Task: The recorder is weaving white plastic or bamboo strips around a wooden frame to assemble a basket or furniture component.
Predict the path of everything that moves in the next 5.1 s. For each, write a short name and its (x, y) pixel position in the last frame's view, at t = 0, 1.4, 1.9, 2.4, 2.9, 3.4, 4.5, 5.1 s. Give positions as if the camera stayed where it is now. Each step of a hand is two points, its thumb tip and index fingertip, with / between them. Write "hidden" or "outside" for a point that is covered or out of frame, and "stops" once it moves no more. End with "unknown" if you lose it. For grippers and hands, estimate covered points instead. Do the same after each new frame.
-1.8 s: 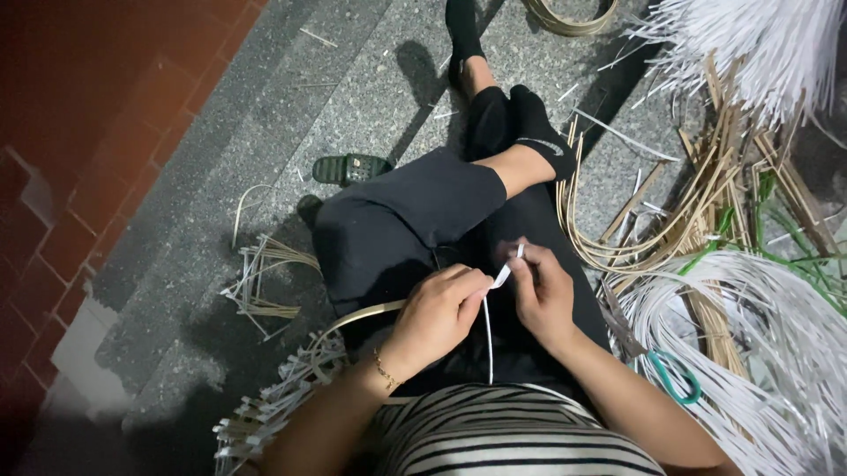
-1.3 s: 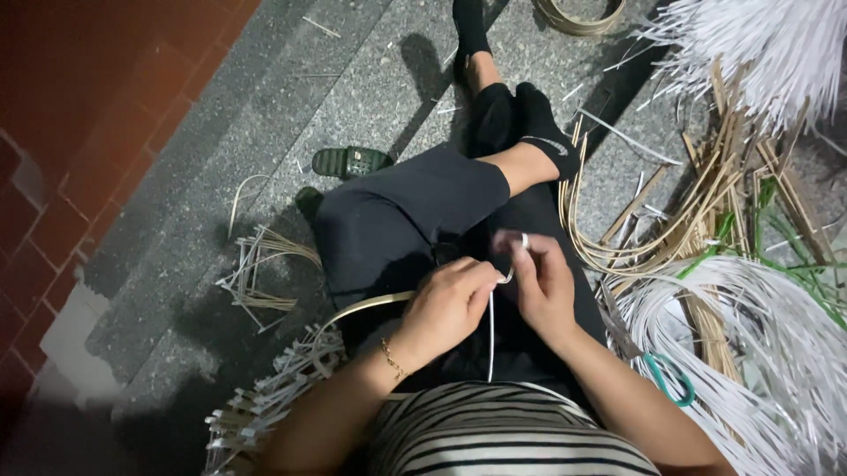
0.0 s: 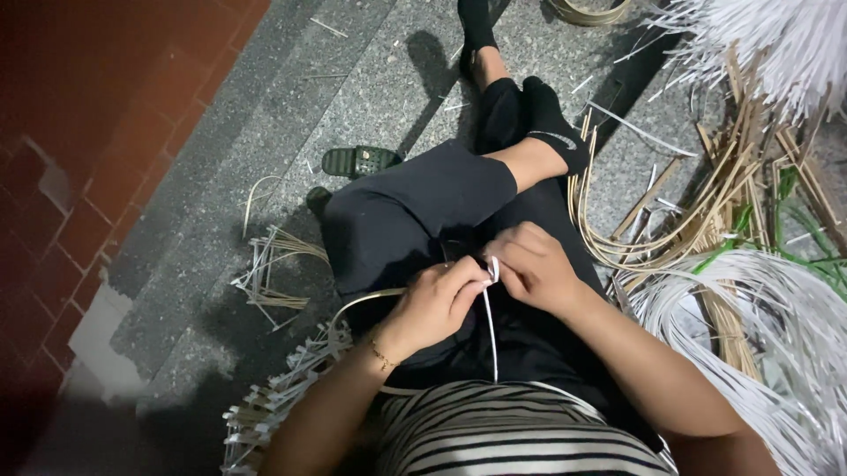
U-shaped bamboo frame with white crossbar: (368, 296) (424, 371) (528, 322) (580, 242) (586, 248) (616, 362) (302, 257) (252, 291)
short white binding strip: (494, 268) (447, 275) (462, 193) (594, 285) (634, 275) (641, 301) stops
green-handled scissors: (663, 359) (663, 359) (643, 352) (760, 420) (674, 437) (639, 422) hidden hidden
left hand: (483, 283)/(481, 278) (460, 301)/(459, 298) (486, 271)/(498, 246) (615, 358)/(621, 341) (628, 379)/(635, 368) (559, 177)/(574, 165) (296, 260)/(279, 249) (393, 215)/(395, 208)
right hand: (497, 264)/(487, 254) (464, 300)/(464, 304) (649, 384)/(654, 343) (723, 447)/(764, 406) (667, 475)/(652, 421) (652, 395)/(660, 373) (646, 285)/(646, 281) (667, 322)/(647, 295)

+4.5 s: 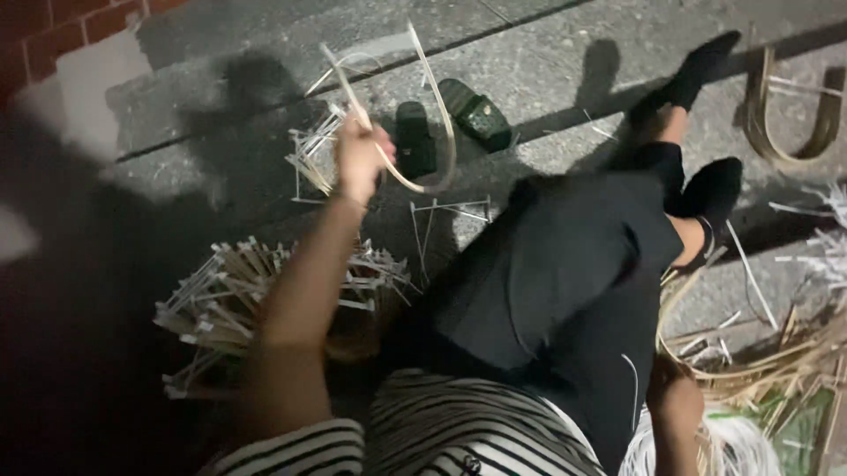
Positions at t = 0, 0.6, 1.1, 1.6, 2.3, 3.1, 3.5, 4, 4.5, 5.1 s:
U-shaped bamboo frame with white crossbar: (397, 132) (329, 131) hidden hidden hidden hidden hidden hidden hidden hidden
long curved bamboo strip: hidden hidden (521, 328) (562, 224) (534, 339) (549, 313) (552, 235) (529, 329) (544, 328) (571, 231)
short bamboo stick: hidden hidden hidden hidden outside (608, 319) (615, 315) (599, 326) (611, 331) (631, 332)
long white binding strip: hidden hidden hidden hidden hidden hidden hidden hidden (738, 412) (767, 186)
left hand: (381, 130)/(370, 107) (513, 155)/(508, 148) (573, 182)/(581, 163) (571, 224)/(565, 221) (610, 239)/(615, 230) (653, 274)/(667, 265) (654, 289)/(661, 286) (614, 279)/(625, 265) (633, 277)/(641, 267) (649, 280)/(665, 270)
right hand: (657, 358)/(656, 354) (679, 404)/(678, 373) (684, 372)/(682, 355) outside/(846, 383) outside (596, 324)/(582, 342) (586, 320)/(576, 338) (702, 386)/(701, 383) (729, 424)/(735, 426) (797, 265)/(788, 256)

